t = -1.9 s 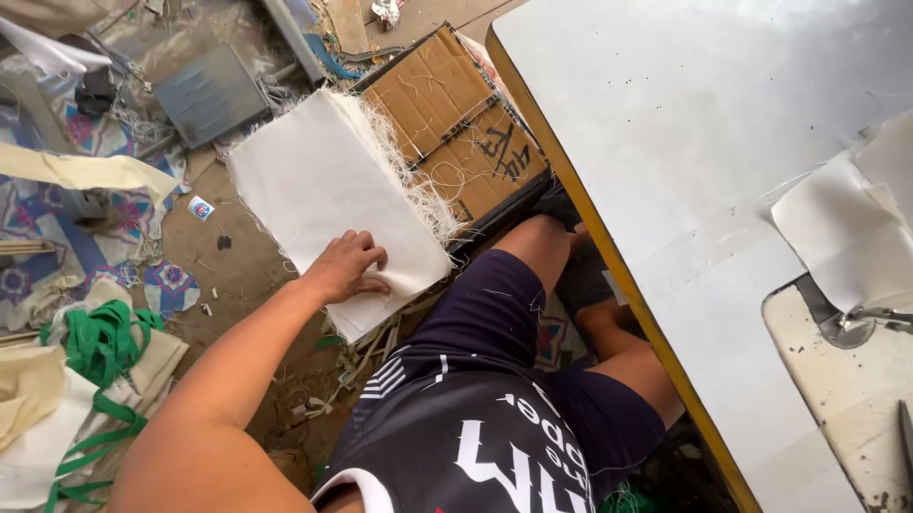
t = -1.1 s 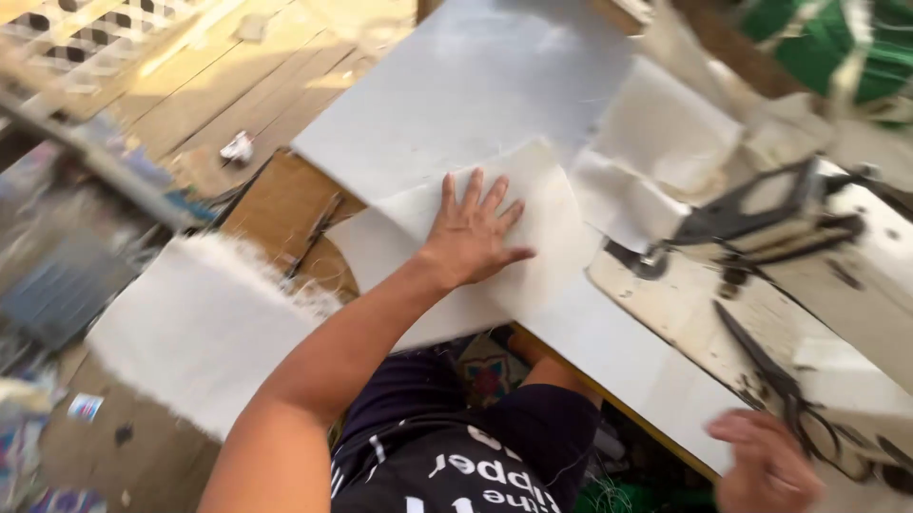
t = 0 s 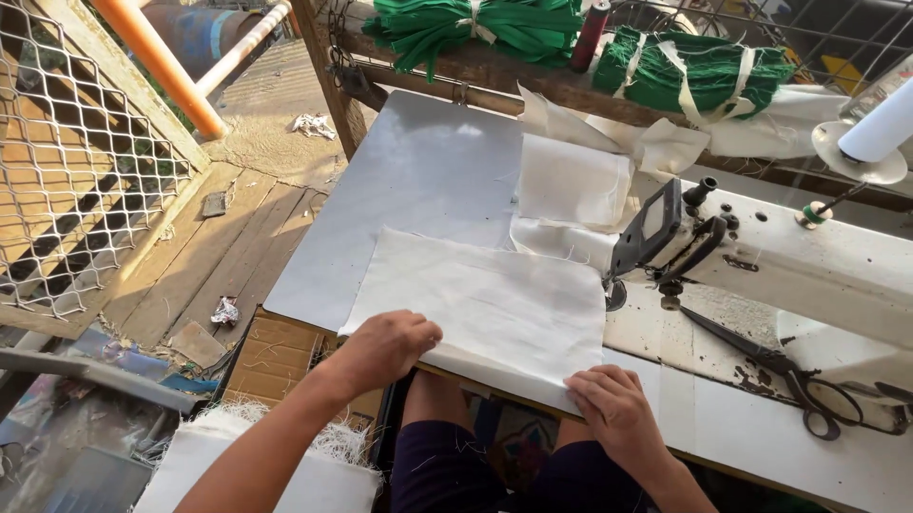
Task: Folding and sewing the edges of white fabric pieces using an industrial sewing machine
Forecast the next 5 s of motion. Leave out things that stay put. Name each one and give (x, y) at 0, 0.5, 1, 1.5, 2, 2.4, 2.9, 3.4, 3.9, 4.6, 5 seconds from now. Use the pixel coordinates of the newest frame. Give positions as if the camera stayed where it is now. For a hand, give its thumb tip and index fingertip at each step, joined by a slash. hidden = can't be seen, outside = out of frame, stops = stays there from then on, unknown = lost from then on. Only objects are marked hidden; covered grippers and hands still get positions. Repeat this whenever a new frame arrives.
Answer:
white rectangular fabric piece: (478, 313) (480, 305) (486, 305) (488, 301) (485, 298) (488, 304) (482, 303) (483, 309) (519, 328) (534, 341) (537, 339)
left hand: (423, 342)/(431, 345) (461, 362)/(461, 343) (474, 361)/(475, 343) (472, 360)/(476, 355) (469, 349)/(477, 352) (472, 358)/(465, 354) (473, 358)/(457, 362) (483, 365)/(502, 354) (567, 376)/(561, 377) (593, 345)/(598, 310) (593, 339)/(597, 304)
right hand: (568, 398)/(564, 382) (570, 378)/(562, 360) (582, 373)/(578, 359) (587, 374)/(589, 373) (604, 377)/(600, 373) (602, 376)/(600, 376) (599, 375)/(609, 380) (597, 374)/(589, 367) (571, 373)/(595, 341) (597, 354)/(602, 316) (596, 351)/(601, 310)

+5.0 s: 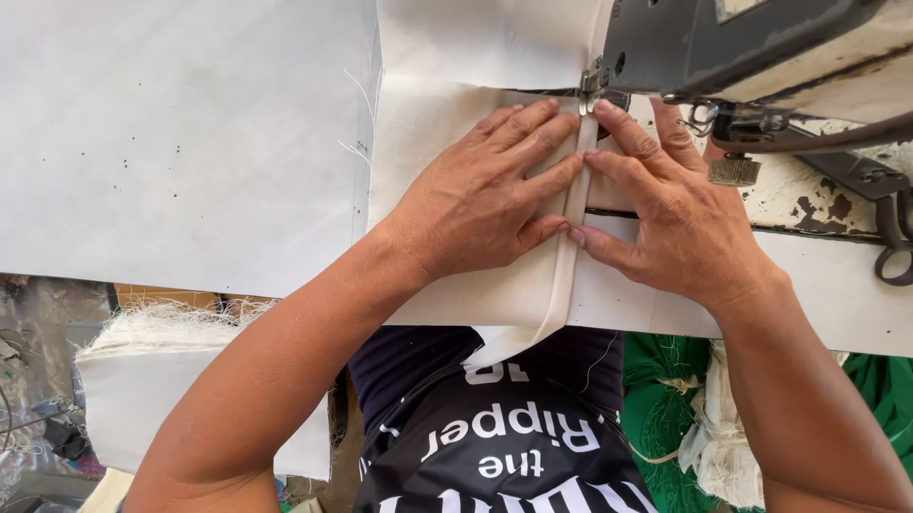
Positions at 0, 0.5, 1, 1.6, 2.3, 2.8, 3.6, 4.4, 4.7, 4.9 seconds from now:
white rectangular fabric piece: (474, 228) (465, 208) (460, 218) (392, 181) (275, 196) (286, 181) (317, 171) (412, 321) (449, 321) (448, 343)
left hand: (569, 220)/(579, 152) (554, 307)/(550, 244) (540, 305)/(548, 245) (382, 186)/(393, 151) (247, 343)/(246, 346) (263, 329)/(262, 345) (297, 320)/(289, 334) (472, 250)/(494, 224) (517, 166)/(532, 153) (535, 266)/(542, 242)
right hand: (574, 229)/(588, 153) (565, 221)/(585, 152) (563, 214)/(584, 146) (416, 257)/(416, 238) (345, 297)/(340, 299) (344, 296)/(345, 298) (323, 306)/(300, 296) (434, 475)/(432, 465) (512, 503)/(502, 482) (510, 512)/(502, 488)

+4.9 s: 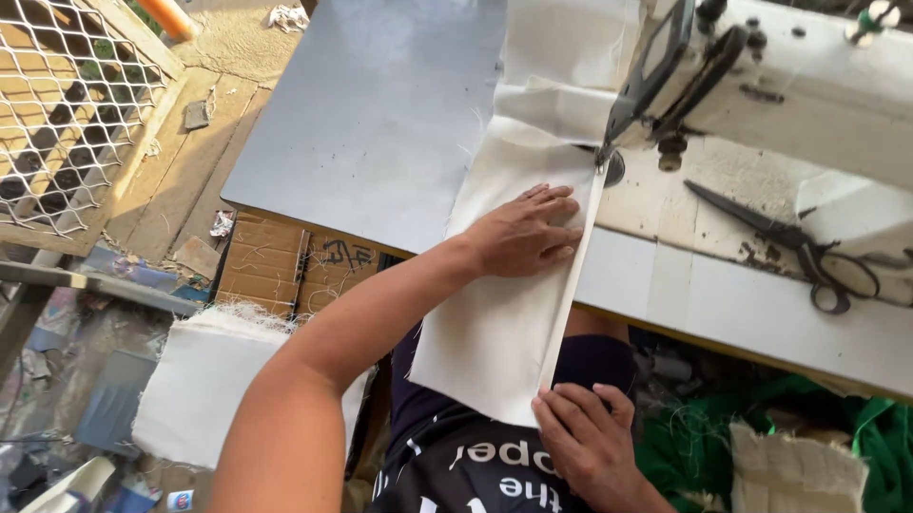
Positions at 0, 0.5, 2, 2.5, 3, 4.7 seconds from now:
white rectangular fabric piece: (506, 285) (513, 265) (526, 220) (535, 192) (542, 185) (569, 120)
white rectangular fabric piece: (214, 392) (214, 392) (214, 392) (214, 392) (214, 392) (260, 382)
left hand: (570, 246)/(574, 239) (506, 390)/(545, 411) (542, 222)/(580, 221) (575, 143)/(595, 145) (571, 140)/(564, 145) (236, 394)/(248, 402)
right hand: (541, 416)/(535, 403) (557, 419)/(549, 410) (583, 312)/(568, 312) (587, 235)/(581, 236) (590, 201)/(597, 182) (625, 189)/(635, 188)

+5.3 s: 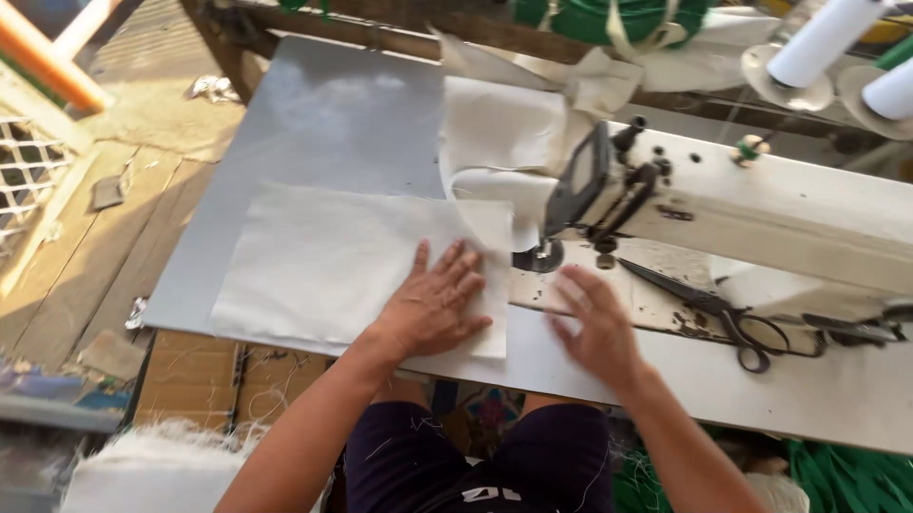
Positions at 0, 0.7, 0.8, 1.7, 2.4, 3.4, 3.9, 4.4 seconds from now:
white rectangular fabric piece: (364, 271) (401, 297) (403, 291) (426, 292) (429, 281) (433, 289) (428, 307) (469, 326)
left hand: (485, 315)/(475, 283) (366, 369)/(371, 361) (375, 372)/(380, 352) (400, 360)/(395, 333) (388, 351)/(398, 358) (397, 361)/(368, 367) (401, 397)/(370, 402) (508, 401)/(485, 405)
right hand: (543, 321)/(549, 294) (510, 403)/(510, 388) (513, 402)/(516, 383) (541, 382)/(534, 356) (544, 380)/(536, 373) (546, 373)/(560, 379) (534, 388)/(542, 372) (520, 356)/(544, 319)

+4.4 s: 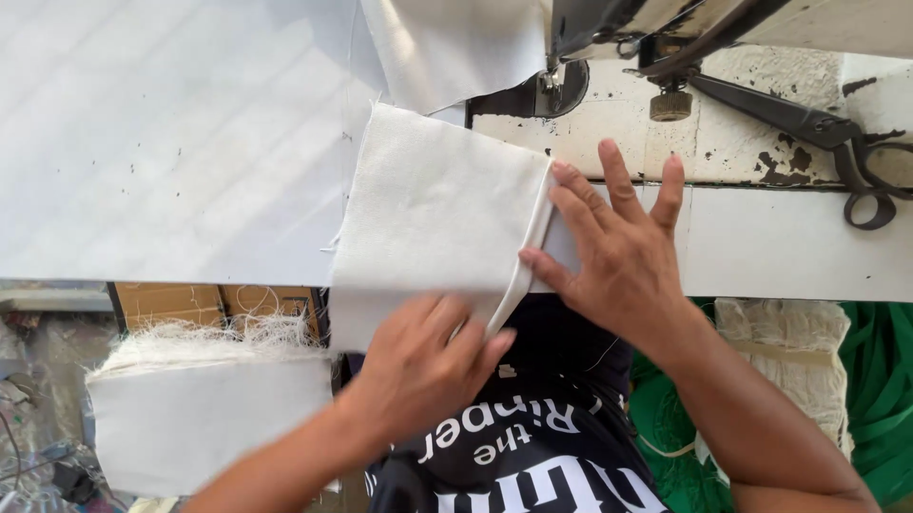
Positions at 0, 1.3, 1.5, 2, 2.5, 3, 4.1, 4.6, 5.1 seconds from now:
white rectangular fabric piece: (435, 235) (454, 210) (447, 212) (432, 198) (304, 142) (238, 156) (270, 145) (289, 170) (429, 307)
left hand: (504, 321)/(474, 327) (527, 148)/(542, 115) (526, 151)/(540, 118) (459, 250)/(462, 181) (270, 267)/(236, 254) (196, 301)/(209, 284) (244, 297)/(235, 312) (252, 334)/(257, 339) (478, 208)/(514, 188)
right hand: (520, 255)/(556, 194) (540, 174)/(554, 116) (540, 172)/(553, 113) (514, 169)/(551, 116) (362, 207)/(352, 200) (307, 240)/(301, 251) (288, 263)/(279, 257) (272, 329)/(268, 319) (493, 483)/(483, 459)

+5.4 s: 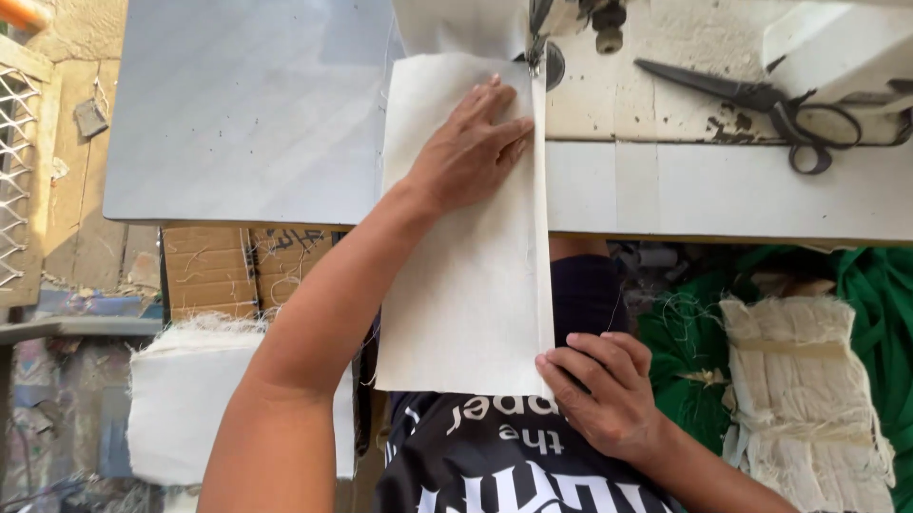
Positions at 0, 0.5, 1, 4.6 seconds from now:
left hand: (524, 141)/(528, 131) (509, 291)/(543, 289) (518, 273)/(529, 261) unknown
right hand: (548, 372)/(539, 363) (552, 373)/(535, 358) (554, 377)/(537, 362) (552, 93)/(557, 94)

